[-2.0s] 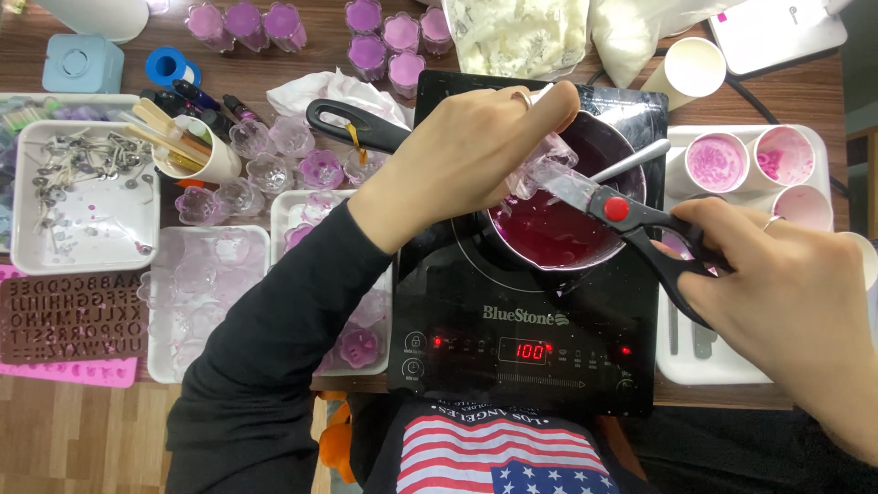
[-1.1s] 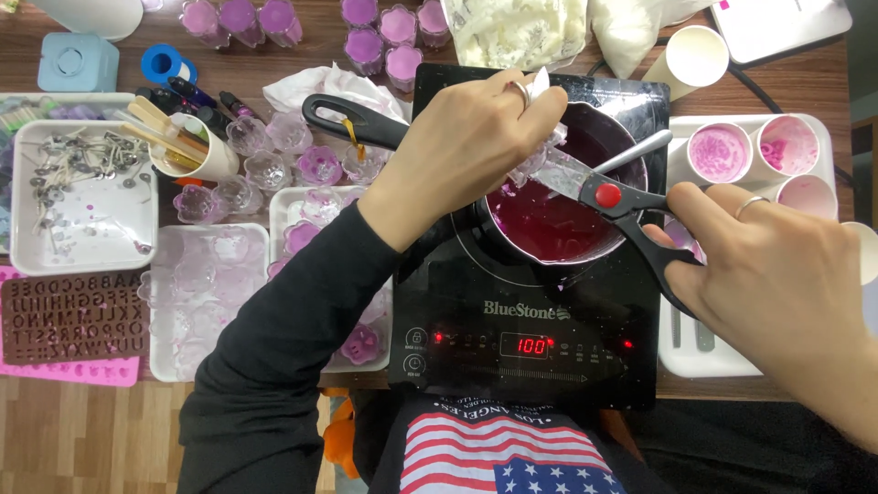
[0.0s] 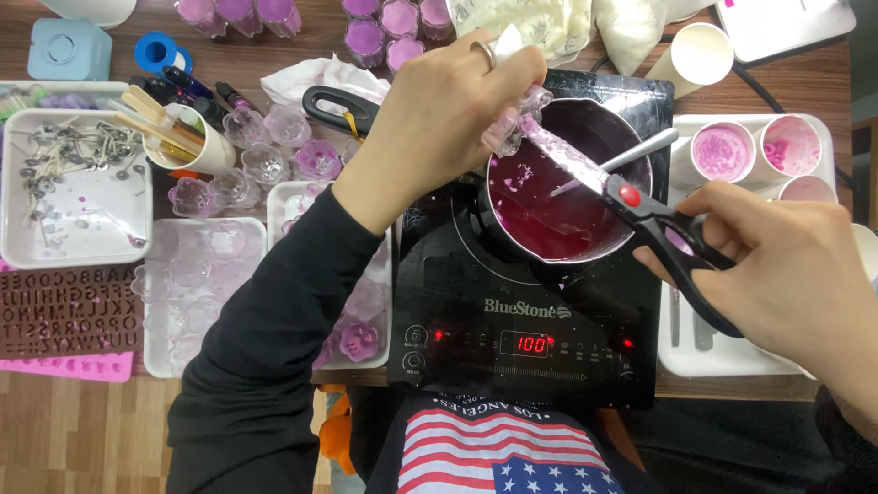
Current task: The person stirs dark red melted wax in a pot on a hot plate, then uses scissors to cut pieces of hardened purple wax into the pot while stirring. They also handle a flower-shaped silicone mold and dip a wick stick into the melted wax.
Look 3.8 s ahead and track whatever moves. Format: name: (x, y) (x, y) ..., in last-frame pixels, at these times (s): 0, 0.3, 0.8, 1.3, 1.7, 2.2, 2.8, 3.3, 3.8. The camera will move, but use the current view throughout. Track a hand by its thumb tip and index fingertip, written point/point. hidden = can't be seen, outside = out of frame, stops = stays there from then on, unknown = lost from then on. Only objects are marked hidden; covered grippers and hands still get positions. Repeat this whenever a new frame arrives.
black-handled scissors with red pivot: (635, 200) (644, 203) (636, 204) (640, 205) (657, 199) (636, 201) (633, 198) (645, 203) (633, 191)
clear flower-shaped cup: (516, 121) (496, 108) (498, 115) (500, 118) (510, 125) (553, 157) (553, 154) (554, 151) (559, 150)
left hand: (488, 99)/(524, 65) (492, 96)/(503, 64) (489, 104)/(503, 73) (517, 130)/(510, 77) (488, 95)/(518, 80) (546, 104)/(538, 115) (549, 102)/(540, 113) stops
right hand: (643, 260)/(692, 227) (673, 253)/(700, 214) (701, 244)/(707, 211) (693, 242)/(710, 199) (725, 260)/(720, 212) (695, 246)/(710, 226) (690, 246)/(701, 225) (701, 249)/(706, 219) (693, 240)/(690, 204)

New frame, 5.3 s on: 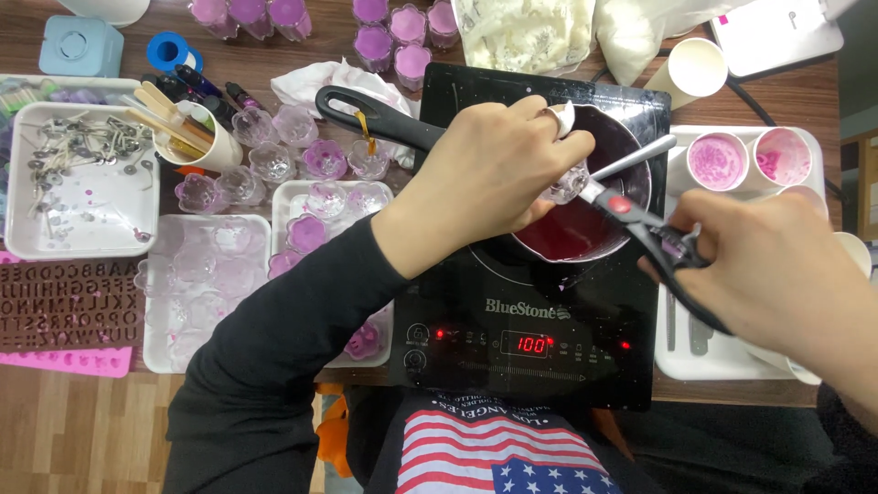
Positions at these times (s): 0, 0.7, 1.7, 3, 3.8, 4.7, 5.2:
black-handled scissors with red pivot: (627, 211) (647, 192) (630, 185) (623, 256) (615, 241) (620, 240) (630, 234)
clear flower-shaped cup: (565, 181) (545, 179) (554, 176) (520, 174) (556, 159) stops
left hand: (548, 197)/(566, 156) (523, 200)/(537, 155) (537, 212)/(537, 152) (514, 191)/(543, 144) (547, 168)/(577, 148) (543, 156)/(575, 136) (533, 156)/(564, 137)
right hand: (640, 264)/(690, 246) (661, 249)/(707, 225) (684, 246)/(703, 222) (620, 309)/(656, 289) (617, 288)/(661, 272) (667, 295)/(675, 267) (679, 291)/(683, 255)

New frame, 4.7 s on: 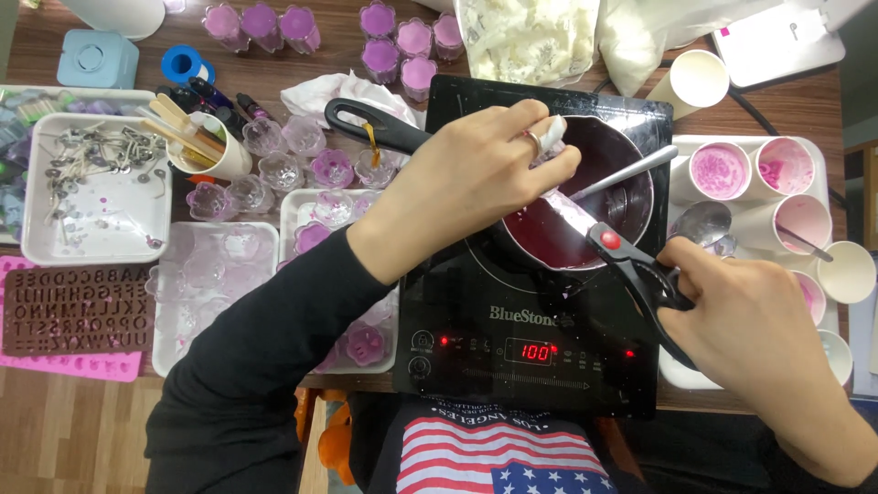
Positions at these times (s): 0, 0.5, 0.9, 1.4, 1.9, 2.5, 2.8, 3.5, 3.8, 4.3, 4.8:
black-handled scissors with red pivot: (615, 246) (624, 239) (627, 243) (626, 218) (609, 221) (603, 255) (569, 263) (384, 290) (347, 278) (328, 260) (326, 255)
clear flower-shaped cup: (549, 165) (547, 171) (541, 178) (583, 192) (542, 201) (490, 212) (457, 230) (258, 260) (214, 250) (205, 238) (197, 236)
left hand: (536, 163)/(566, 143) (526, 163)/(556, 144) (518, 174)/(548, 149) (552, 193)/(572, 162) (572, 198)/(582, 167) (503, 236)/(478, 172) (478, 258)/(448, 190) (289, 276)/(239, 228) (239, 262)/(191, 222) (230, 249)/(186, 208) (217, 251)/(173, 214)
right hand: (661, 300)/(669, 271) (673, 295)/(677, 260) (678, 295)/(679, 259) (666, 278)/(684, 261) (647, 274)/(655, 248) (593, 315)/(602, 300) (557, 325)/(561, 308) (388, 347)/(397, 333) (351, 331)/(366, 321) (328, 304)/(342, 297) (328, 303)/(341, 296)

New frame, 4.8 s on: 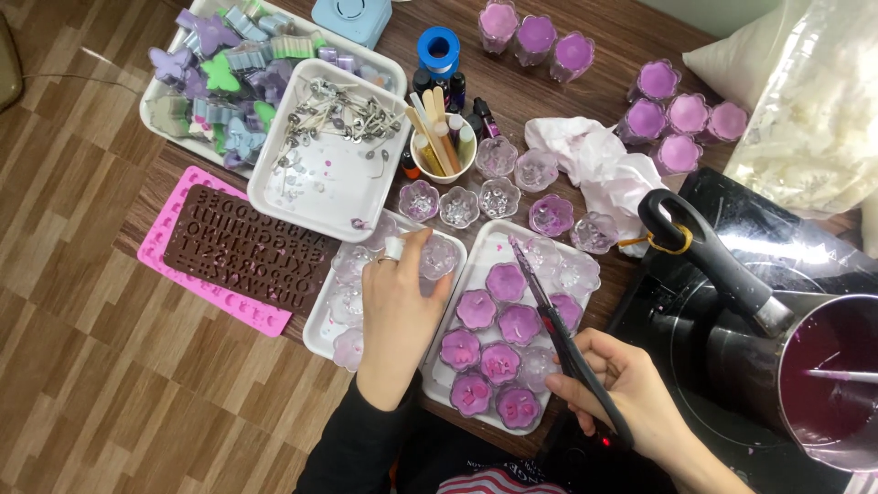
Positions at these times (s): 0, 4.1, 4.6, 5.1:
black-handled scissors with red pivot: (556, 327) hidden (659, 382) (725, 434)
flower-shaped cup of purple wax: (498, 25) (524, 81) (613, 382) (694, 432)
left hand: (446, 277)/(425, 227) (513, 95)/(542, 34) (618, 426)/(653, 345) (681, 463)/(720, 386)

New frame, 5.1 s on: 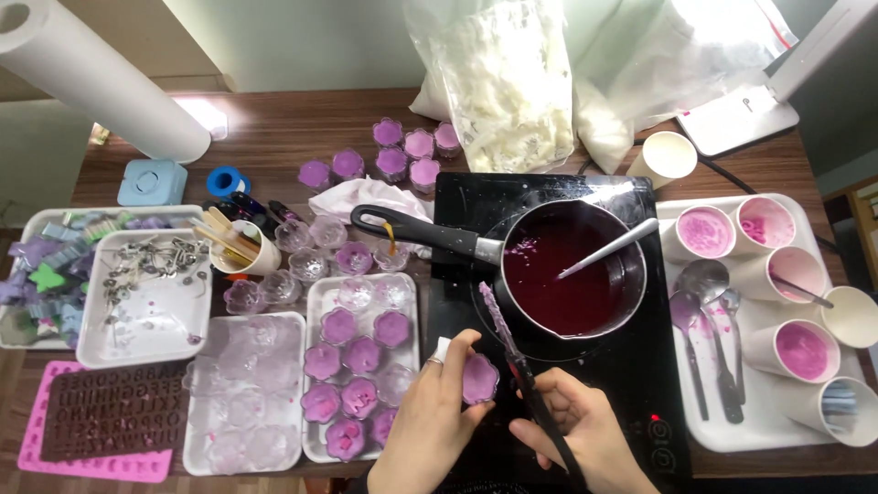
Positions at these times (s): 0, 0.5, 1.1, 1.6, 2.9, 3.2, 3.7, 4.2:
black-handled scissors with red pivot: (521, 370) (521, 361) (542, 364) (539, 357) (501, 347) (508, 346) (513, 345) (522, 345)
long metal spoon: (609, 248) (609, 248) (609, 248) (609, 248) (585, 261) (608, 287) (589, 281) (615, 279)
left hand: (489, 411)/(474, 334) (495, 396)/(480, 326) (511, 411)/(486, 349) (562, 469)/(546, 356) (515, 458)/(504, 353) (521, 456)/(511, 355) (530, 459)/(516, 356) (541, 459)/(530, 359)
right hand: (513, 425)/(517, 398) (516, 413)/(524, 388) (523, 419)/(534, 384) (521, 460)/(528, 383) (601, 272)/(601, 261) (632, 302)/(637, 293) (624, 285)/(626, 277) (696, 283)/(694, 276)

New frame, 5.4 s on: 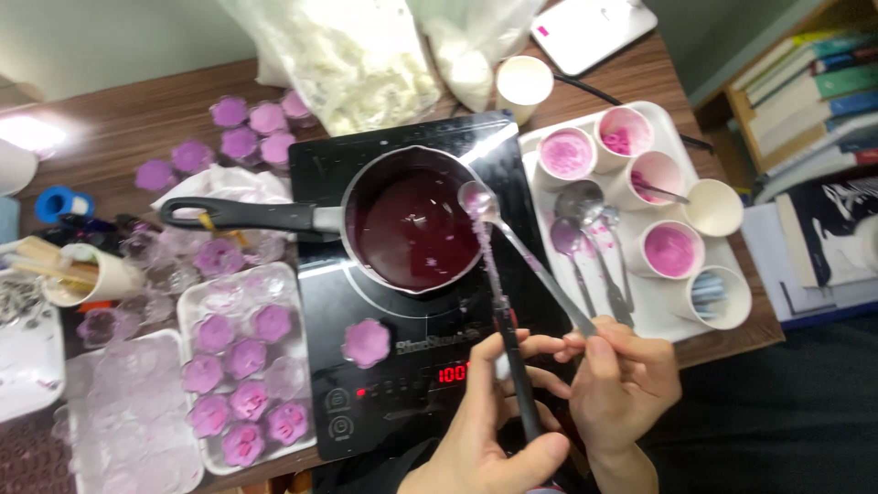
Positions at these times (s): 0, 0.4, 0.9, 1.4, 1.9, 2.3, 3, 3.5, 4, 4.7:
black-handled scissors with red pivot: (505, 317) (628, 327) (618, 308) (616, 304) (608, 296) (595, 289) (504, 291) (531, 245) (530, 242) (523, 249)
flower-shaped cup of purple wax: (366, 343) (366, 343) (366, 343) (366, 343) (366, 343) (366, 343) (366, 343) (366, 343) (332, 331) (390, 231)
long metal spoon: (531, 261) (639, 288) (621, 280) (608, 285) (598, 268) stops
left hand: (557, 444)/(521, 327) (684, 453)/(644, 343) (675, 400)/(635, 332) (670, 390)/(629, 323) (666, 381)/(620, 313) (659, 378)/(612, 306) (574, 399)/(503, 285) (426, 372)/(359, 288) (363, 334)/(318, 296) (386, 228)/(378, 200)
right hand: (599, 340)/(611, 335) (697, 372)/(714, 373) (658, 342)/(665, 342) (626, 337)/(643, 321) (625, 333)/(648, 314) (631, 333)/(641, 310) (523, 373)/(509, 348) (558, 309)/(561, 296) (563, 305)/(572, 292) (578, 289)/(591, 245)

